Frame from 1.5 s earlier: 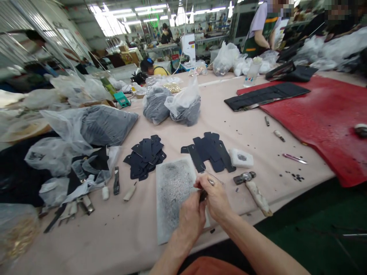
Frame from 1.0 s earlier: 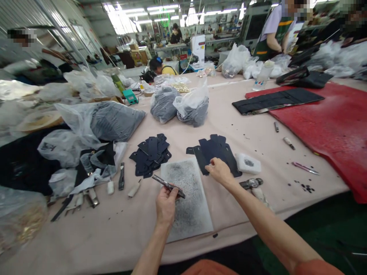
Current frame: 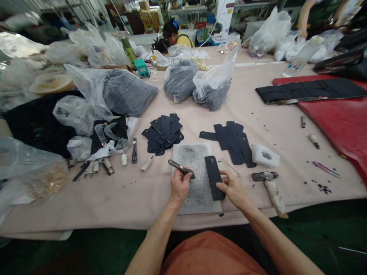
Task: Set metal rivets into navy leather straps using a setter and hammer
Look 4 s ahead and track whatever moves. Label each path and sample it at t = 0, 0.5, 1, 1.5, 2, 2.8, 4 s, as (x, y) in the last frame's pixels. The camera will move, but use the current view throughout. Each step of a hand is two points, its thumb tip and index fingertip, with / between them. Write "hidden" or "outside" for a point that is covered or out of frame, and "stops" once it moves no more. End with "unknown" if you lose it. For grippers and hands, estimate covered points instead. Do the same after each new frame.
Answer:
steel punch / rivet setter: (181, 168) (182, 167) (185, 165) (192, 160) (202, 161) (203, 163) (207, 161)
navy leather strap: (214, 177) (215, 187) (212, 187) stops
left hand: (190, 172)/(189, 169) (191, 173)/(190, 169) (195, 170)/(192, 167) (202, 167)/(198, 163) (210, 165)/(212, 164) (211, 167)/(212, 166) (211, 167)/(215, 165)
right hand: (218, 182)/(217, 172) (215, 187)/(218, 174) (212, 179)/(215, 172) (212, 179)/(214, 172) (212, 178)/(214, 171) (212, 178)/(214, 170) (269, 194)/(274, 193)

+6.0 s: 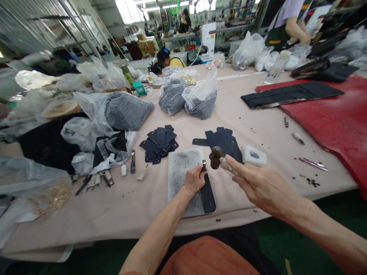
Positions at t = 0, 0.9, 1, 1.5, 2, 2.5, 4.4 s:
steel punch / rivet setter: (204, 167) (203, 165) (199, 164) (189, 163) stops
hammer with cloth-wrapped handle: (228, 166) (262, 181) stops
left hand: (204, 171)/(206, 171) (205, 170)/(207, 170) (201, 167)/(204, 167) (195, 168)/(197, 166) stops
right hand: (234, 174)/(226, 155) (208, 184)/(211, 171) (202, 186)/(207, 173) (203, 184)/(208, 172) (205, 177)/(204, 173) (204, 176)/(203, 170) (280, 237)/(276, 235)

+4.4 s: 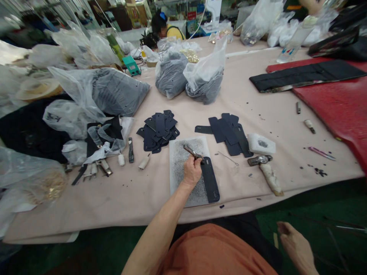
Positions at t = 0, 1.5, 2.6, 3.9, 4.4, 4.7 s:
steel punch / rivet setter: (194, 154) (194, 155) (192, 157) (199, 159) (203, 157) (205, 157)
navy leather strap: (210, 180) (204, 152) stops
left hand: (199, 158)/(202, 157) (200, 160)/(203, 158) (200, 160)/(203, 159) (205, 161)/(209, 159) stops
right hand: (280, 224)/(276, 222) (210, 151)/(210, 152) (208, 167)/(208, 155) (209, 167)/(208, 154) (209, 168)/(208, 155) (228, 164)/(229, 153)

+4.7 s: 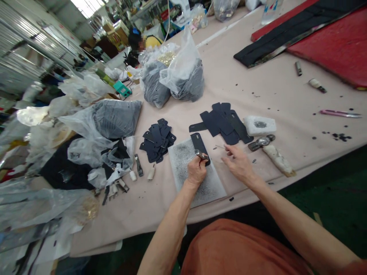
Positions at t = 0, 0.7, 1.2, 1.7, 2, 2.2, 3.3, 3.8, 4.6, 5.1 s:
steel punch / rivet setter: (201, 155) (206, 154) (205, 153) (206, 155) (206, 153) (206, 152) (190, 153) (185, 157) (188, 150) (188, 151)
hammer with cloth-wrapped handle: (272, 154) (266, 159) (216, 140) (200, 159) (209, 153) (215, 149) (274, 157) stops
left hand: (203, 160)/(207, 157) (206, 160)/(208, 158) (205, 160)/(207, 159) (206, 160)/(208, 159) (206, 160)/(208, 159) (206, 160)/(207, 160) (197, 156)/(200, 153) (194, 160)/(198, 158) (195, 157)/(198, 155) (195, 156)/(198, 155)
right hand: (225, 156)/(224, 145) (259, 163)/(263, 159) (223, 160)/(214, 127) (220, 166)/(194, 147) unknown

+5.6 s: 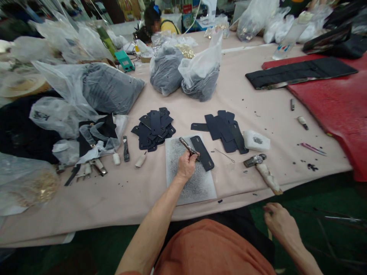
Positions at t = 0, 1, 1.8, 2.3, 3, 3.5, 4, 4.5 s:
navy leather strap: (202, 153) (205, 147) (147, 133) stops
navy leather strap: (213, 128) (213, 128) (213, 128) (211, 126) (203, 167) (205, 170) (205, 174) (204, 175)
right hand: (266, 210)/(263, 211) (209, 156)/(211, 157) (190, 132)/(190, 130) (216, 134)/(216, 130) (212, 159)/(205, 151) (208, 158)/(204, 154) (208, 162)/(204, 157) (207, 163)/(204, 156)

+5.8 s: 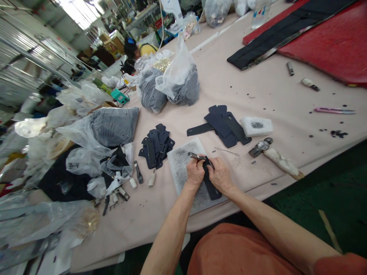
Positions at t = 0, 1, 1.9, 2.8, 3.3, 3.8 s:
hammer with cloth-wrapped handle: (276, 157) (276, 157) (267, 159) (237, 98) (201, 148) (266, 149)
right hand: (210, 166)/(207, 160) (210, 167)/(207, 162) (262, 166)/(265, 160) (220, 150)/(216, 98) (220, 165)/(201, 145) (269, 159)/(269, 146)

